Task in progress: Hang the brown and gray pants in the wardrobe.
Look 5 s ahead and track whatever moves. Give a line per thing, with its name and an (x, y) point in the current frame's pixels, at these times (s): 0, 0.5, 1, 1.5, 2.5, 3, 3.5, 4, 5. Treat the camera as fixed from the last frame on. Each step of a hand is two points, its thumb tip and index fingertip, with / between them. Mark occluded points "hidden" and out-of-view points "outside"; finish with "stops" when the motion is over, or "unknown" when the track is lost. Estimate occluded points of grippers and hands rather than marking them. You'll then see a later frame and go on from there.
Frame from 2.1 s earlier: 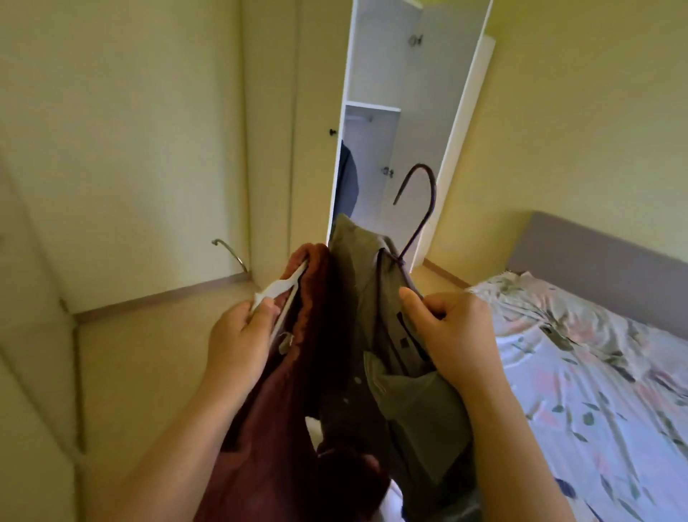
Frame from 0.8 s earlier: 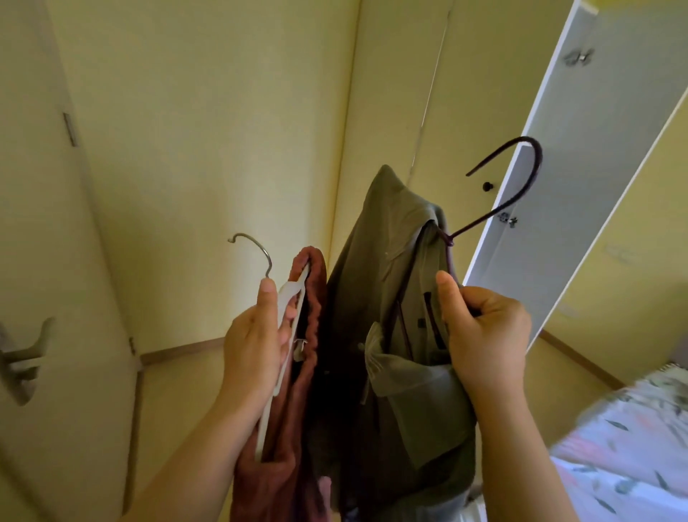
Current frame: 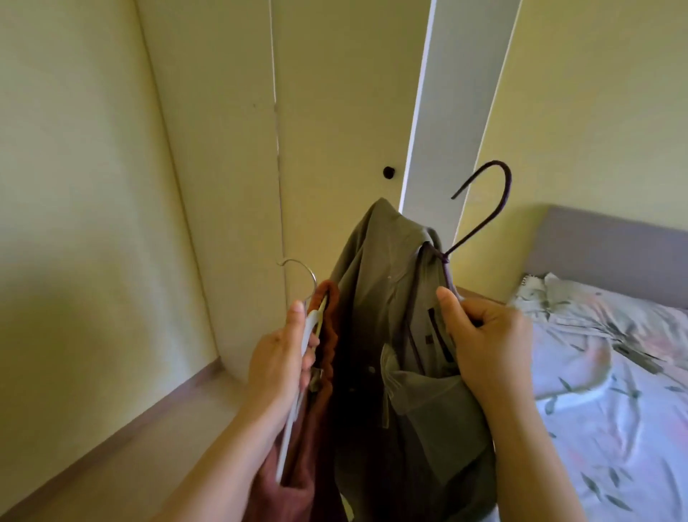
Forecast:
reddish-brown pants on a white hanger: (304, 420) (365, 361) (439, 318) (452, 265) (441, 223) (410, 203) (399, 188) (367, 183) (349, 177)
gray garment on a purple hanger: (406, 382) (462, 376) (516, 326) (510, 272) (474, 213) (437, 196) (415, 182) (384, 176) (358, 174)
left hand: (297, 298)/(318, 345) (377, 270)/(386, 314) (444, 239)/(442, 279) (458, 200)/(457, 232) (428, 176)/(436, 197) (403, 162)/(408, 178) (388, 154)/(394, 168) (354, 151)/(361, 161) (333, 146)/(337, 156)
right hand: (442, 291)/(464, 347) (497, 292)/(513, 348) (545, 258)/(551, 298) (538, 210)/(540, 239) (480, 177)/(489, 192) (443, 166)/(452, 178) (414, 157)/(425, 165) (379, 152)/(389, 159) (344, 145)/(350, 152)

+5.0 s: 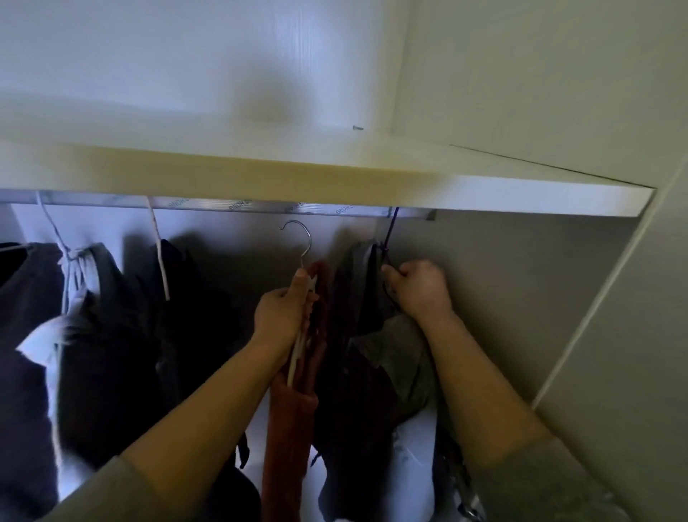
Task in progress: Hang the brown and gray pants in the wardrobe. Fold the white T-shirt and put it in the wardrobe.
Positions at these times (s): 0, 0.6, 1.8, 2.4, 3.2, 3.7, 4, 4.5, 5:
reddish-brown pants on a white hanger: (295, 398) (290, 361) (281, 367) (269, 427) hidden hidden hidden hidden hidden
gray garment on a purple hanger: (374, 382) (379, 392) (352, 376) (376, 406) hidden hidden hidden hidden hidden
left hand: (301, 269)/(316, 300) (296, 247)/(302, 264) (284, 288)/(279, 287) (159, 463)/(153, 431) unknown
right hand: (384, 267)/(396, 294) (385, 281)/(390, 306) (379, 300)/(393, 281) (292, 393)/(284, 375) unknown

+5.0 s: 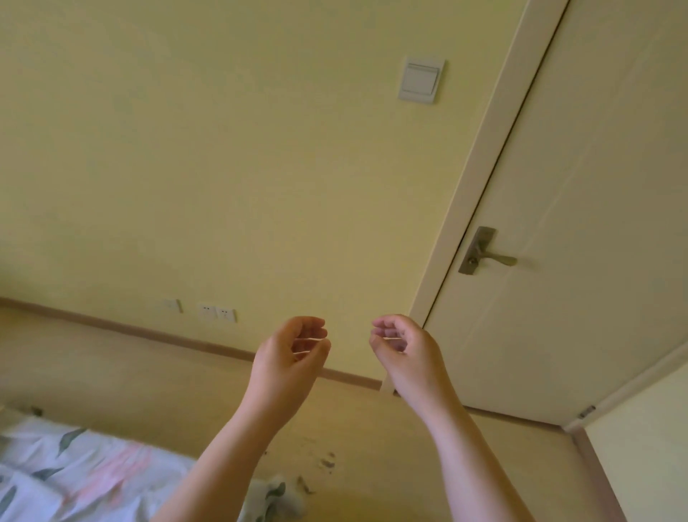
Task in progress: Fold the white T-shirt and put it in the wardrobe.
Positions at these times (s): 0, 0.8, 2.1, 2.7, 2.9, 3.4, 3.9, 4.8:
left hand: (324, 341)/(324, 323) (283, 225)/(281, 215) (56, 220)/(43, 216) outside outside outside outside outside
right hand: (373, 333)/(371, 323) (305, 222)/(302, 219) (76, 203)/(68, 200) outside outside outside outside outside

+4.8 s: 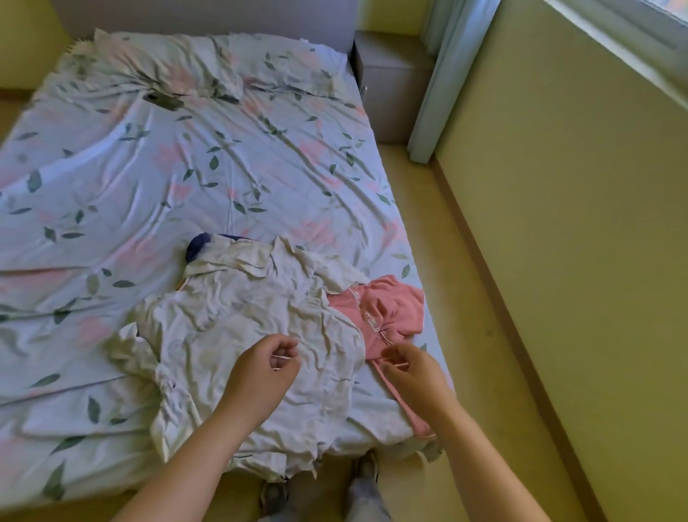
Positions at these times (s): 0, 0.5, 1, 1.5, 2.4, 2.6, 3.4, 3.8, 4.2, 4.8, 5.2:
white T-shirt with lettering: (253, 361) (253, 361) (253, 361) (257, 353) (284, 334) (288, 344) (298, 318) (317, 301) (344, 286) (346, 283) (339, 248)
left hand: (296, 354)/(300, 342) (306, 353)/(306, 345) (302, 353)/(302, 346) (299, 351)/(300, 346) (315, 329)/(312, 334) (305, 315)/(304, 327) (298, 164)/(298, 190) (270, 110)/(268, 150) (321, 180)/(300, 163) (356, 110)/(345, 153) (345, 15)/(338, 82)
right hand: (381, 361)/(379, 354) (388, 335)/(389, 342) (364, 330)/(359, 328) (337, 321)/(348, 329) (381, 301)/(381, 313) (386, 310)/(381, 305) (344, 250)/(341, 235) (386, 226)/(398, 242) (395, 74)/(379, 97) (427, 71)/(417, 47) (391, 222)/(386, 213)

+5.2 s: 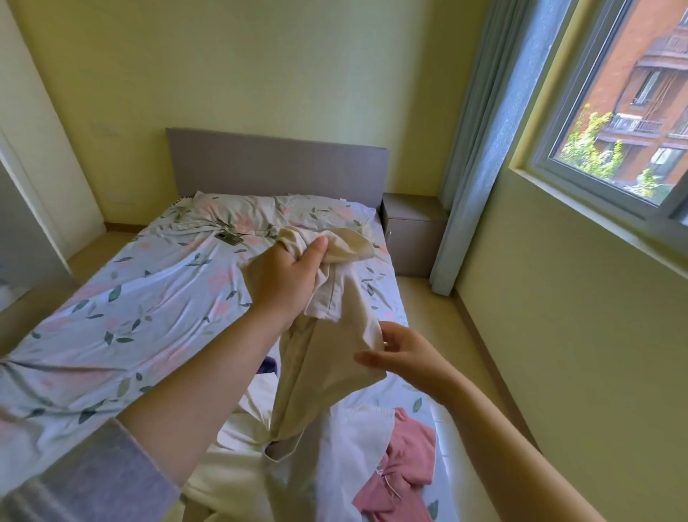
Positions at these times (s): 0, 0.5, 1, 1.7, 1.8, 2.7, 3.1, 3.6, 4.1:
white T-shirt with lettering: (323, 371) (323, 405) (355, 374) (344, 374) (350, 374) (400, 393) (410, 418) outside outside
left hand: (322, 232)/(320, 261) (304, 276)/(306, 285) (325, 355)/(313, 363) (286, 213)/(276, 230) (288, 208)/(270, 240) (324, 269)/(299, 281) (290, 277)/(291, 303) (316, 384)/(289, 319) (288, 485)/(228, 404)
right hand: (355, 354)/(356, 346) (360, 265)/(351, 275) (395, 187)/(387, 203) (449, 251)/(443, 233) (446, 288)/(435, 277) (514, 282)/(525, 292) (527, 293)/(527, 328) (606, 406)/(651, 347) (462, 463)/(541, 400)

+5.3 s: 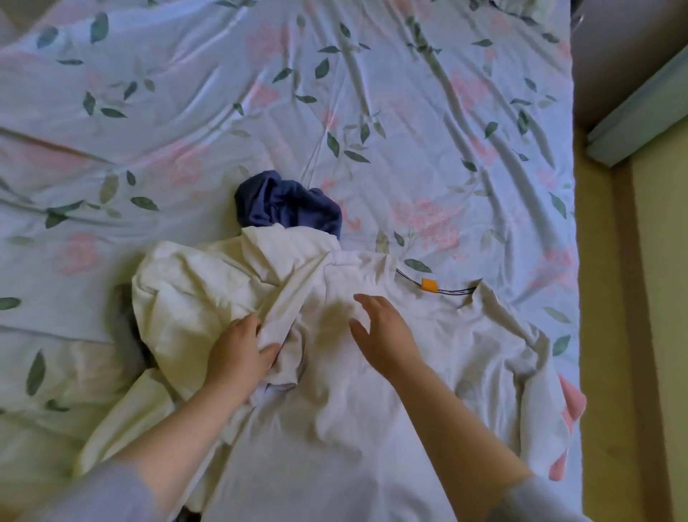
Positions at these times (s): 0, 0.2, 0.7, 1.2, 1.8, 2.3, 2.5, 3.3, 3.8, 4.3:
white T-shirt with lettering: (376, 409) (371, 397) (344, 376) (342, 374) (353, 390) (362, 410) (389, 422) (385, 409) (385, 410) (399, 412)
left hand: (276, 345)/(260, 336) (251, 324)/(248, 331) (214, 233)/(209, 236) (225, 307)/(228, 306) (213, 318)/(216, 315) (280, 296)/(282, 269) (360, 386)/(360, 354) (288, 366)/(275, 373) (293, 361)/(269, 352) (335, 360)/(333, 342)
right hand: (354, 316)/(357, 290) (331, 301)/(324, 275) (291, 261)/(295, 234) (296, 236)/(299, 241) (301, 330)/(299, 320) (361, 343)/(359, 335) (420, 364)/(414, 357) (378, 303)/(376, 314) (395, 329)/(411, 317) (400, 368)/(401, 356)

